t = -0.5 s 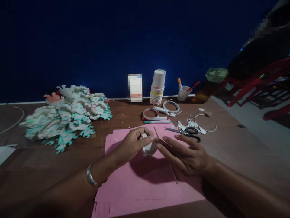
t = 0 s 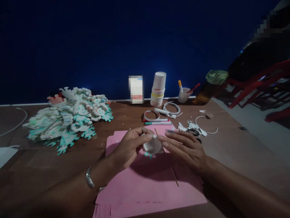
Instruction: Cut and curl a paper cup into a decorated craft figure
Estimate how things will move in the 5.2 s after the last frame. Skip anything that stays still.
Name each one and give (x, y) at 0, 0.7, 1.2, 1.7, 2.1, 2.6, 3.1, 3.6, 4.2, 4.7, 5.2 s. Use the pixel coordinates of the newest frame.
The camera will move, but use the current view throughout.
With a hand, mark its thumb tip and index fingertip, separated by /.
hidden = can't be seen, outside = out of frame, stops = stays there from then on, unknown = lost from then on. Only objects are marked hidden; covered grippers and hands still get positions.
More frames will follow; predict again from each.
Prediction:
curled white paper cup flower: (152, 145) (160, 147) (156, 134) (160, 130) (156, 133) (154, 134) (154, 135) (154, 135) stops
left hand: (153, 134)/(152, 137) (160, 142)/(161, 143) (155, 133)/(153, 127) (153, 145)/(151, 128) (151, 158)/(152, 154) (150, 133)/(147, 129) (150, 134)/(149, 133) (150, 133)/(149, 134) (147, 134)/(149, 133) (147, 136)/(150, 131) (148, 141)/(152, 129)
right hand: (173, 150)/(163, 144) (165, 144)/(165, 146) (165, 146)/(158, 146) (159, 132)/(158, 123) (157, 132)/(156, 133) (156, 132)/(154, 136) (156, 137)/(152, 125) (158, 136)/(153, 128) (158, 140)/(152, 128) (155, 140)/(151, 129) (155, 141)/(150, 129)

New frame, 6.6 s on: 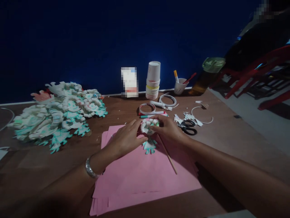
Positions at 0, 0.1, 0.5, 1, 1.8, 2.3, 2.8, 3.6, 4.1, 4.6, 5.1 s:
left hand: (145, 137)/(146, 125) (145, 137)/(147, 123) (145, 137)/(146, 122) (145, 137)/(146, 123) (144, 135)/(146, 122) (142, 136)/(145, 122) (143, 142)/(146, 143) (142, 143)/(147, 142) (143, 141)/(146, 141) stops
right hand: (152, 127)/(148, 120) (153, 129)/(148, 120) (152, 130)/(148, 121) (153, 131)/(147, 124) (152, 131)/(147, 119) (155, 139)/(150, 138) (156, 140)/(153, 142) stops

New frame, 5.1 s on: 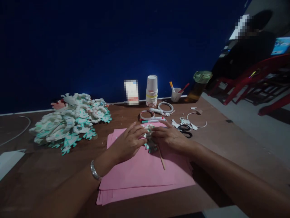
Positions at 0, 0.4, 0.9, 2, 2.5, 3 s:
flat green-tipped paper cutout: (151, 146) (151, 146) (151, 146) hidden (160, 145) hidden
left hand: (143, 142)/(146, 143) (142, 142)/(146, 144) (141, 134)/(136, 123) unknown

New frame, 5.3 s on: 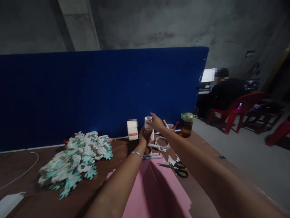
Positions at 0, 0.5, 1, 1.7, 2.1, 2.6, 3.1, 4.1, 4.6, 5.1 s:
white paper cup: (148, 123) (150, 110) (133, 166) (135, 176) (135, 172) (137, 173) (140, 175) (139, 176) (135, 172) (136, 174)
black-handled scissors: (176, 168) (176, 168) (176, 168) (176, 167) (162, 172) (150, 181) (152, 181) stops
right hand: (147, 119)/(149, 116) (149, 110)/(152, 103) (151, 181)/(139, 178) (186, 169)/(178, 166) (165, 176)/(160, 168) (153, 193)/(149, 181) (154, 192)/(150, 179) (155, 191)/(151, 184) stops

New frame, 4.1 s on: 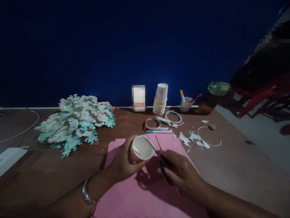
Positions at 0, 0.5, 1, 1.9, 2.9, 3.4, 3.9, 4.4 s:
white paper cup: (141, 150) (137, 145) (138, 147) (138, 149) (140, 144) (138, 147) (140, 150) (138, 150)
left hand: (146, 157)/(140, 138) (144, 155)/(141, 138) (146, 159)/(146, 142) (142, 163)/(145, 145) (145, 159)/(142, 136) (146, 160)/(142, 143) (148, 164)/(146, 144) (143, 164)/(144, 148)

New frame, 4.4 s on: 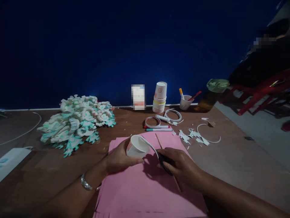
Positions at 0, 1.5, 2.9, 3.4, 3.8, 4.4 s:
left hand: (143, 161)/(144, 146) (138, 165)/(144, 150) (145, 160)/(142, 145) (145, 164)/(145, 144) (143, 164)/(145, 148) (139, 165)/(144, 154)
right hand: (162, 162)/(155, 161) (162, 165)/(157, 168) (163, 159)/(160, 164) (163, 161)/(157, 163) (163, 161)/(156, 162) (162, 163)/(157, 165)

